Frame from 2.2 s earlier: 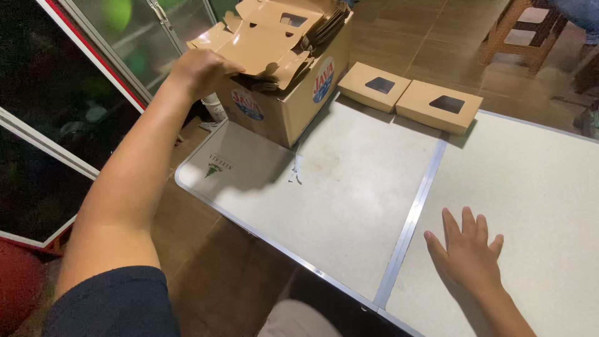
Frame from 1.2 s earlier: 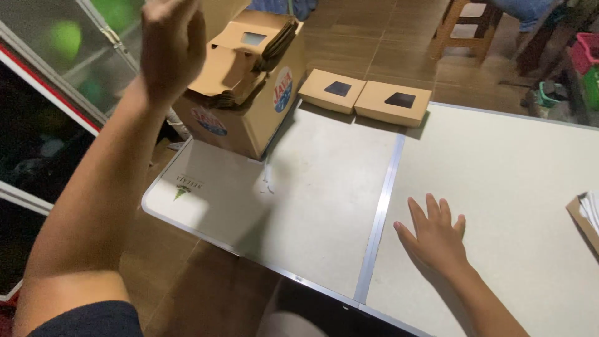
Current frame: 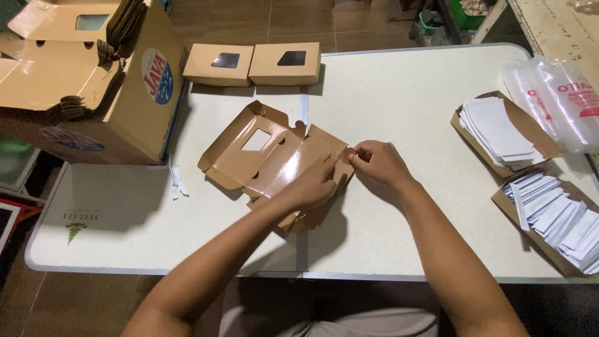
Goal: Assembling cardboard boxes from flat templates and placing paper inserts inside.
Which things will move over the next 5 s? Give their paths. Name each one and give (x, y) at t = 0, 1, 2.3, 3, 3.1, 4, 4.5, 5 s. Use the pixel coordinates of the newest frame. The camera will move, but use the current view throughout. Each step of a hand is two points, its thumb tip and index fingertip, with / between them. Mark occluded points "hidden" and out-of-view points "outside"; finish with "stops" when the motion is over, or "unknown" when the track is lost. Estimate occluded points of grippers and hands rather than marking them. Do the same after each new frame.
brown cardboard box template with window: (284, 167) (285, 177) (294, 187) (303, 187) (306, 187) (312, 183) (307, 190) (308, 192)
left hand: (332, 187)/(339, 152) (311, 164)/(316, 135) (307, 158)/(301, 135) (302, 158)/(290, 134) (304, 158)/(293, 135) (308, 158)/(298, 132) (296, 159)/(279, 115) (297, 157)/(294, 126)
right hand: (353, 158)/(354, 160) (352, 156)/(350, 145) (330, 183)/(333, 174) (361, 166)/(349, 155) (356, 167)/(345, 154) (341, 158)/(337, 141) (309, 148)/(311, 142) (307, 148)/(307, 140)

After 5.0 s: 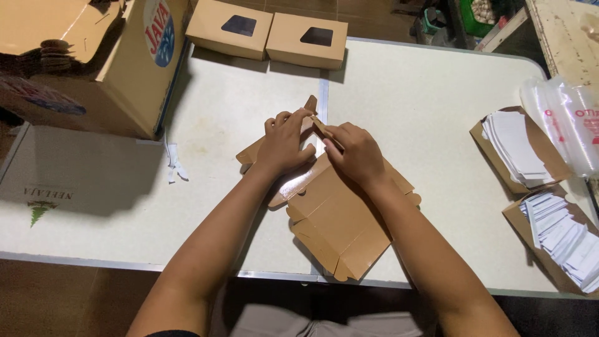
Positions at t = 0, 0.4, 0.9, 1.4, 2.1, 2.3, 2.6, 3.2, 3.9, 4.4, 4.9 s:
brown cardboard box template with window: (320, 187) (319, 186) (317, 190) (318, 189) (329, 175) (330, 175) (322, 172) (323, 165) (322, 163) (332, 151) (338, 150)
left hand: (311, 148)/(312, 113) (315, 152)/(308, 126) (318, 147)/(308, 125) (315, 143)/(307, 124) (319, 150)/(326, 133) (315, 151)/(327, 138) (312, 142)/(318, 134) (279, 124)/(278, 106) (276, 121)/(274, 99) (279, 120)/(281, 95) (298, 126)/(297, 91)
right hand: (326, 140)/(326, 131) (339, 135)/(330, 117) (318, 130)/(313, 112) (309, 136)/(306, 123) (330, 122)/(351, 103) (339, 116)/(348, 90) (321, 179)/(327, 148) (324, 177)/(329, 142) (322, 184)/(330, 142) (327, 169)/(339, 137) (329, 167)/(339, 138)

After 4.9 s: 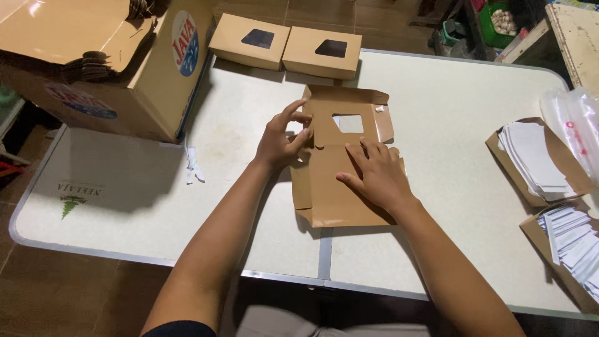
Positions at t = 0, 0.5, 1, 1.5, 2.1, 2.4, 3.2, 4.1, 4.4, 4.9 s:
brown cardboard box template with window: (346, 157) (347, 159) (350, 155) (350, 157) (362, 150) (364, 150) (361, 152) (365, 148) (350, 155) (330, 162)
left hand: (307, 133)/(307, 99) (315, 138)/(321, 133) (308, 152)/(318, 119) (321, 158)/(308, 100) (304, 166)/(312, 104) (331, 174)/(337, 118) (324, 200)/(360, 171) (357, 219)/(368, 180) (359, 208)/(366, 181) (338, 184)/(342, 164)
right hand: (337, 173)/(347, 145) (339, 174)/(347, 147) (344, 171)/(350, 144) (342, 173)/(349, 146) (343, 173)/(352, 147) (343, 173)/(353, 147) (363, 155)/(361, 139) (359, 174)/(359, 150) (360, 183)/(348, 158) (356, 175)/(372, 133)

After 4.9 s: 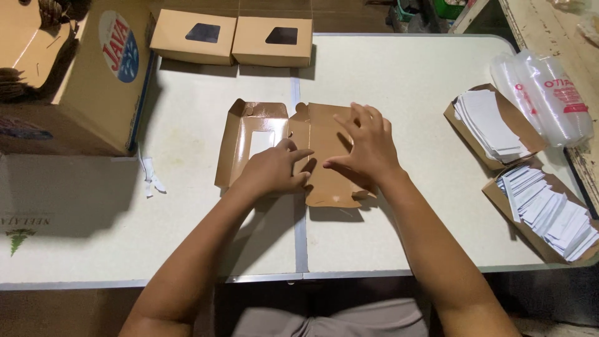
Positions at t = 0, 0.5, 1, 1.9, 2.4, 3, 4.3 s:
brown cardboard box template with window: (298, 154) (301, 149) (299, 151) (310, 145) (287, 150) (286, 153) (304, 150)
left hand: (307, 176)/(310, 155) (306, 171)/(296, 136) (307, 170)/(296, 135) (308, 166)/(305, 141) (301, 170)/(296, 151) (296, 163)/(294, 146) (302, 169)/(322, 153)
right hand: (325, 164)/(336, 119) (337, 152)/(361, 105) (309, 164)/(317, 130) (395, 101)/(356, 105) (344, 147)/(314, 130) (315, 178)/(303, 139) (348, 130)/(335, 106)

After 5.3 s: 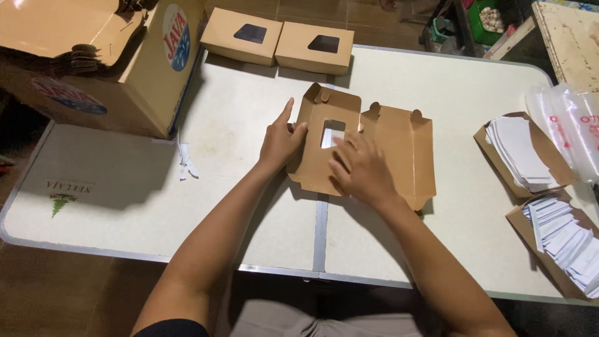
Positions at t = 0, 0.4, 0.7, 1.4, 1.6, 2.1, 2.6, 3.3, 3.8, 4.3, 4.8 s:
brown cardboard box template with window: (362, 150) (368, 149) (372, 150) (369, 150) (370, 150) (363, 145) (372, 143) (374, 144) (366, 139) (350, 140) (326, 141)
left hand: (304, 127)/(292, 100) (308, 119)/(308, 113) (317, 122)/(315, 111) (322, 139)/(311, 105) (328, 144)/(309, 102) (299, 127)/(289, 100) (313, 124)/(320, 103) (344, 168)/(355, 130) (338, 162)/(326, 115) (340, 165)/(346, 141) (322, 160)/(316, 150)
right hand: (332, 162)/(334, 138) (314, 180)/(323, 142) (316, 181)/(322, 143) (317, 185)/(320, 152) (316, 183)/(324, 153) (343, 156)/(341, 146) (348, 163)/(350, 145) (351, 154)/(351, 143) (338, 162)/(342, 147) (354, 154)/(353, 137) (385, 136)/(398, 127)

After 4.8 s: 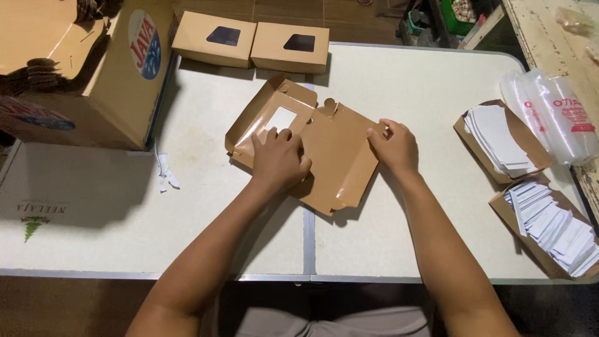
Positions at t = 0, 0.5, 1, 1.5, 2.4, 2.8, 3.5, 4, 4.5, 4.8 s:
brown cardboard box template with window: (309, 142) (285, 145) (271, 147) (273, 148) (273, 142) (276, 146) (266, 147) (261, 149) (261, 149) (281, 142)
left hand: (306, 162)/(299, 152) (306, 159)/(314, 127) (316, 154)/(320, 147) (311, 148)/(320, 138) (321, 152)/(322, 150) (322, 156)/(329, 155) (316, 148)/(321, 141) (316, 149)/(324, 139) (319, 157)/(328, 133) (314, 157)/(330, 144)
right hand: (368, 133)/(380, 123) (349, 139)/(351, 137) (330, 157)/(328, 153) (352, 142)/(335, 146) (335, 148)/(339, 158) (335, 153)/(338, 160) (326, 152)/(336, 132) (324, 152)/(327, 136) (326, 151)/(325, 139) (353, 138)/(353, 118)

